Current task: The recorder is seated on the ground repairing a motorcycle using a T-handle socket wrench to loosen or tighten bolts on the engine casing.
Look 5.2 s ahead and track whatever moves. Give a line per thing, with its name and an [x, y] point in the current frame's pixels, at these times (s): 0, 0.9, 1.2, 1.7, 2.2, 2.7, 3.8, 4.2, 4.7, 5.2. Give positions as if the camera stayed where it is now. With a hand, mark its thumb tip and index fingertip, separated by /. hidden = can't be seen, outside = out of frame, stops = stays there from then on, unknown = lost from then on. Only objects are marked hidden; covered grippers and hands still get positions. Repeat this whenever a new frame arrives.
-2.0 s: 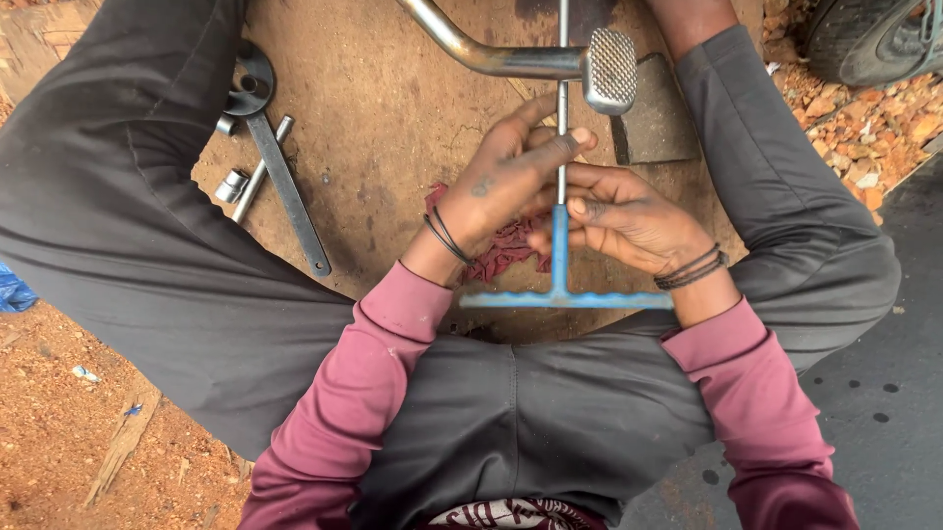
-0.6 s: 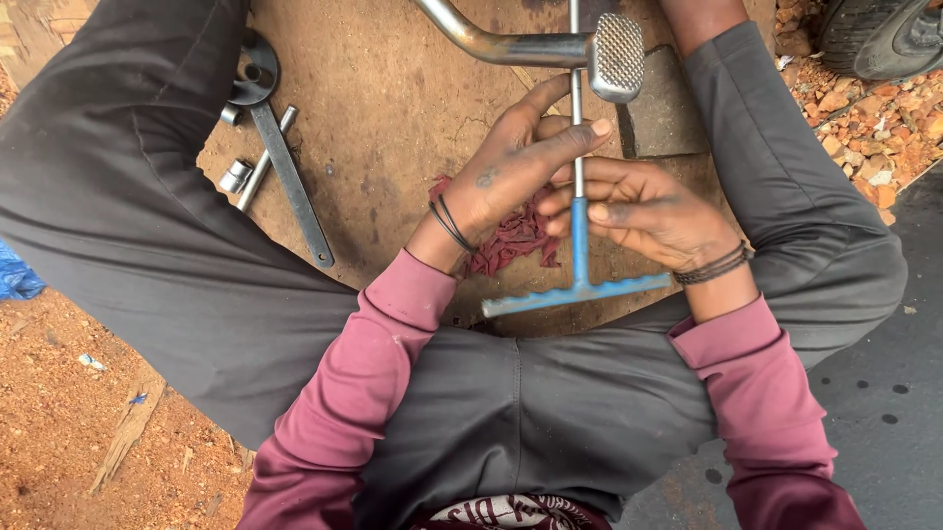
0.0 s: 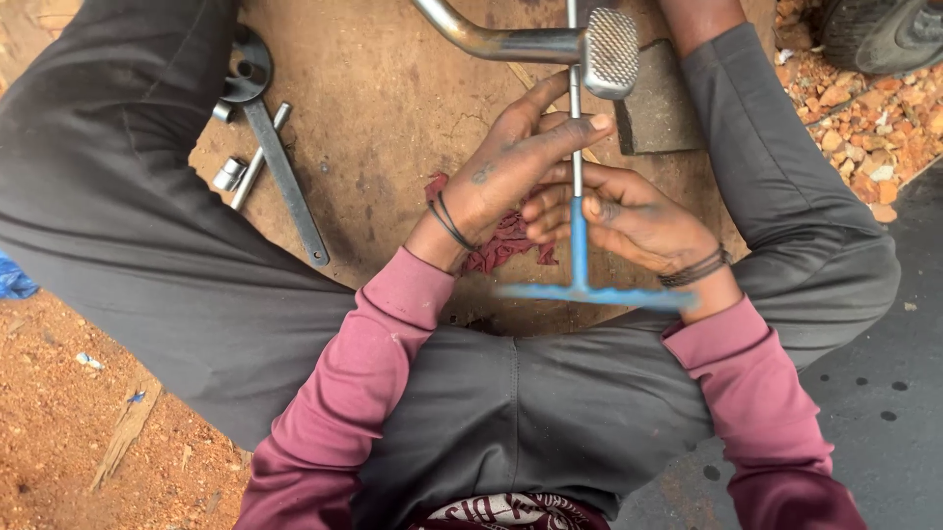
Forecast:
blue T-handle socket wrench: [578, 197] [575, 201] [574, 200] [572, 201] [572, 200] [555, 202] [572, 228] [646, 221] [635, 198] [633, 193]
left hand: [593, 127]/[586, 82] [584, 122]/[590, 72] [584, 119]/[591, 79] [583, 117]/[596, 85] [576, 113]/[588, 84] [577, 110]/[588, 89] [583, 152]/[586, 87] [648, 131]/[645, 114] [642, 102]/[641, 104] [631, 122]/[634, 124]
right hand: [582, 206]/[540, 177] [600, 206]/[588, 204] [587, 209]/[541, 180] [587, 217]/[561, 191] [589, 218]/[537, 168] [600, 181]/[532, 163] [542, 346]/[567, 212] [633, 267]/[636, 230] [634, 245]/[617, 207] [657, 242]/[617, 205]

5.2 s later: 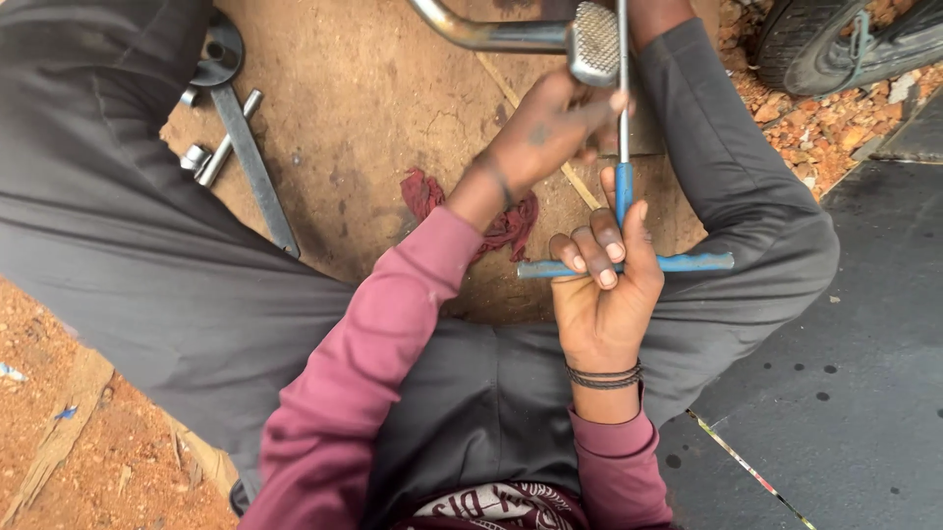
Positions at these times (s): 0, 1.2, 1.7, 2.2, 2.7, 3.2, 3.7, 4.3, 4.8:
blue T-handle socket wrench: [625, 165] [619, 166] [624, 163] [609, 171] [659, 184] [636, 203] [615, 193] [610, 191] [614, 178]
left hand: [622, 101]/[622, 105] [606, 278]/[589, 274] [616, 281]/[609, 270] [680, 282]/[674, 255] [645, 171]/[659, 187] [645, 185]/[653, 158] [625, 154]/[639, 127] [622, 143]/[634, 120] [617, 113]/[618, 108]
right hand: [650, 207]/[613, 173] [777, 222]/[720, 269] [747, 205]/[725, 260] [546, 242]/[548, 258] [578, 278]/[581, 285] [574, 349]/[558, 324] [651, 215]/[613, 185] [605, 209]/[586, 188] [626, 194]/[592, 162]

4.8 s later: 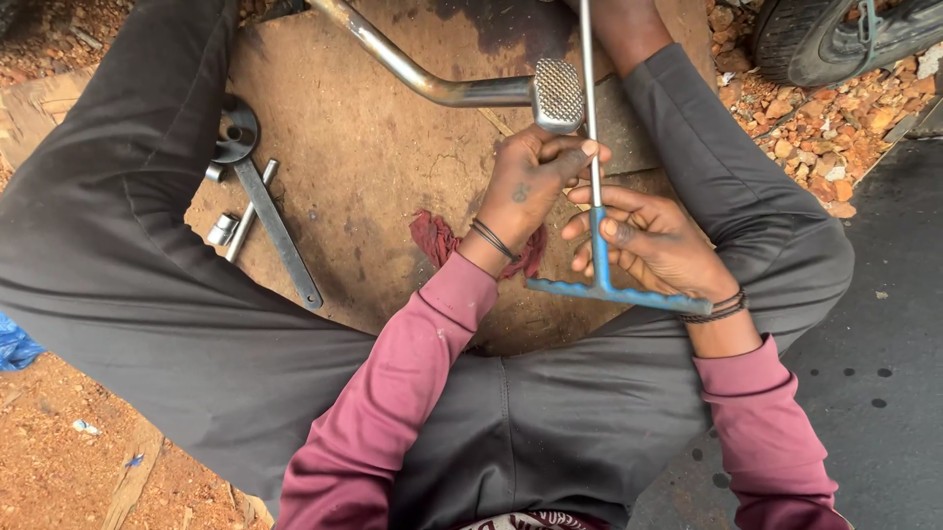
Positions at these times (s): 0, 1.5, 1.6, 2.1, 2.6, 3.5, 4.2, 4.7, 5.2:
blue T-handle socket wrench: [597, 208] [610, 209] [609, 203] [596, 207] [610, 203] [591, 206] [589, 206] [604, 207] [622, 206]
left hand: [591, 146]/[594, 138] [598, 142]/[615, 116] [595, 134]/[619, 106] [591, 142]/[605, 118] [614, 162]/[612, 149] [579, 136]/[598, 114] [585, 140]/[598, 119] [594, 132]/[606, 109] [595, 143]/[608, 116]
right hand: [607, 225]/[574, 195] [623, 237]/[586, 218] [626, 228]/[591, 208] [619, 216]/[568, 199] [633, 211]/[587, 216] [604, 222]/[573, 203] [605, 219]/[565, 189] [630, 208]/[574, 184] [633, 225]/[589, 189]

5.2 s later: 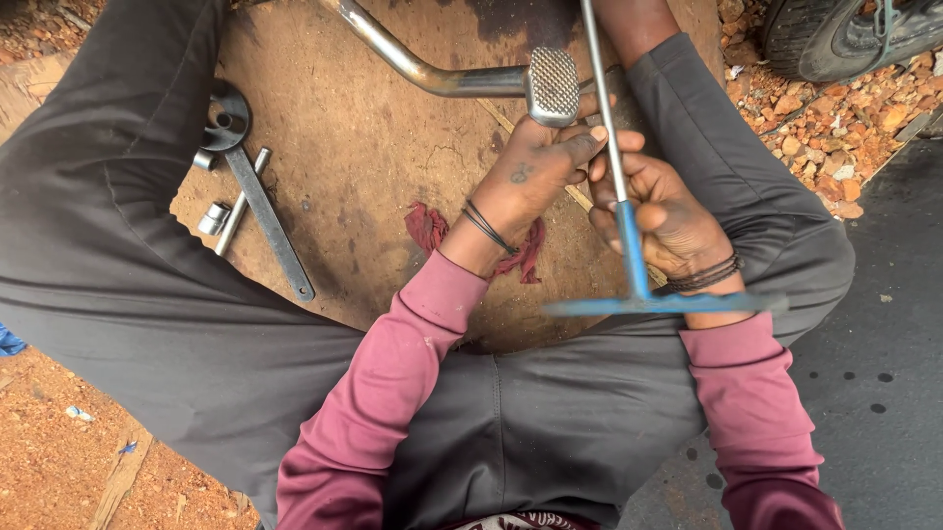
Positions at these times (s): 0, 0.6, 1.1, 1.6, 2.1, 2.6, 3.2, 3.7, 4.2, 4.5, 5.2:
blue T-handle socket wrench: [623, 202] [597, 205] [595, 207] [611, 205] [591, 210] [594, 206] [592, 206] [608, 209] [631, 252] [679, 216] [692, 167]
left hand: [597, 134]/[612, 105] [605, 132]/[607, 101] [597, 118]/[600, 100] [610, 130]/[614, 115] [590, 116]/[598, 88] [601, 119]/[607, 92] [612, 117]/[602, 93] [614, 120]/[627, 150] [634, 165]/[642, 124] [691, 131]/[687, 68] [689, 89]/[680, 28]
right hand: [634, 222]/[590, 182] [614, 225]/[576, 187] [612, 231]/[574, 199] [628, 206]/[576, 177] [612, 211]/[567, 191] [638, 199]/[575, 180] [612, 229]/[565, 194] [657, 196]/[586, 200] [634, 345]/[630, 249] [679, 269]/[664, 226] [718, 222]/[677, 184]

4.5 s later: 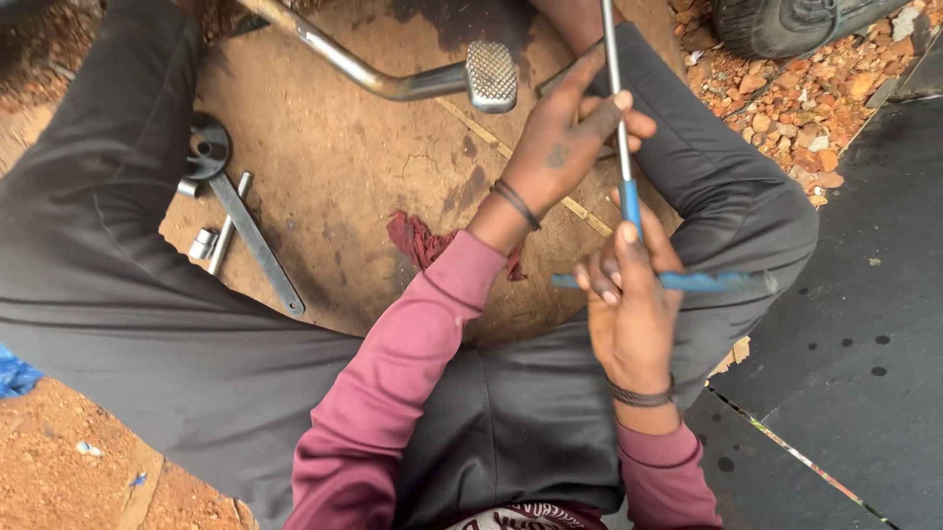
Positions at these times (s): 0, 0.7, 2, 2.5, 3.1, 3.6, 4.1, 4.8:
blue T-handle socket wrench: [628, 183] [629, 133] [613, 149] [621, 143] [633, 172] [616, 150] [625, 147] [609, 144]
left hand: [627, 102]/[619, 47] [616, 62]/[603, 9] [604, 284]/[580, 267] [616, 284]/[586, 264] [576, 198]/[594, 197] [639, 170]/[632, 147] [672, 114]/[664, 138] [641, 49]/[631, 79]
right hand: [629, 229]/[614, 194] [655, 177]/[613, 148] [792, 209]/[725, 261] [789, 197]/[738, 263] [560, 293]/[568, 298] [517, 343]/[512, 316] [670, 292]/[688, 227] [538, 342]/[526, 332]

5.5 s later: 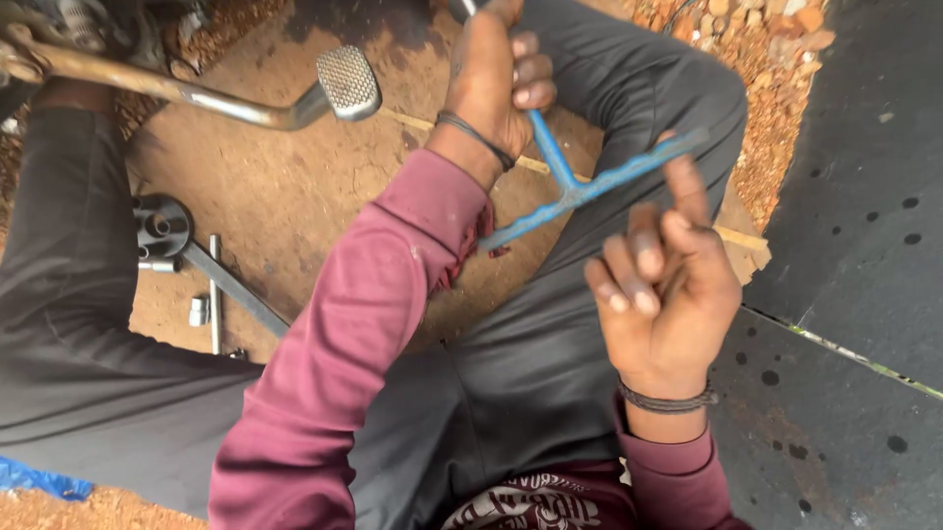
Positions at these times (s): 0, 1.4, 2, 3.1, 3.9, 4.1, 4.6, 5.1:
blue T-handle socket wrench: [530, 106] [518, 118] [519, 109] [509, 129] [502, 138] [513, 142] [527, 116] [519, 124]
left hand: [507, 4]/[512, 19] outside/[504, 34] [519, 2]/[525, 22] [491, 3]/[496, 40] [504, 36]/[506, 51] [506, 33]/[525, 43] outside/[509, 14] outside/[502, 35]
right hand: [668, 234]/[649, 167] [573, 283]/[567, 264] [515, 287]/[549, 250] [521, 346]/[505, 326] [589, 252]/[582, 229] [606, 253]/[600, 208] [525, 296]/[521, 223] [563, 282]/[572, 211]

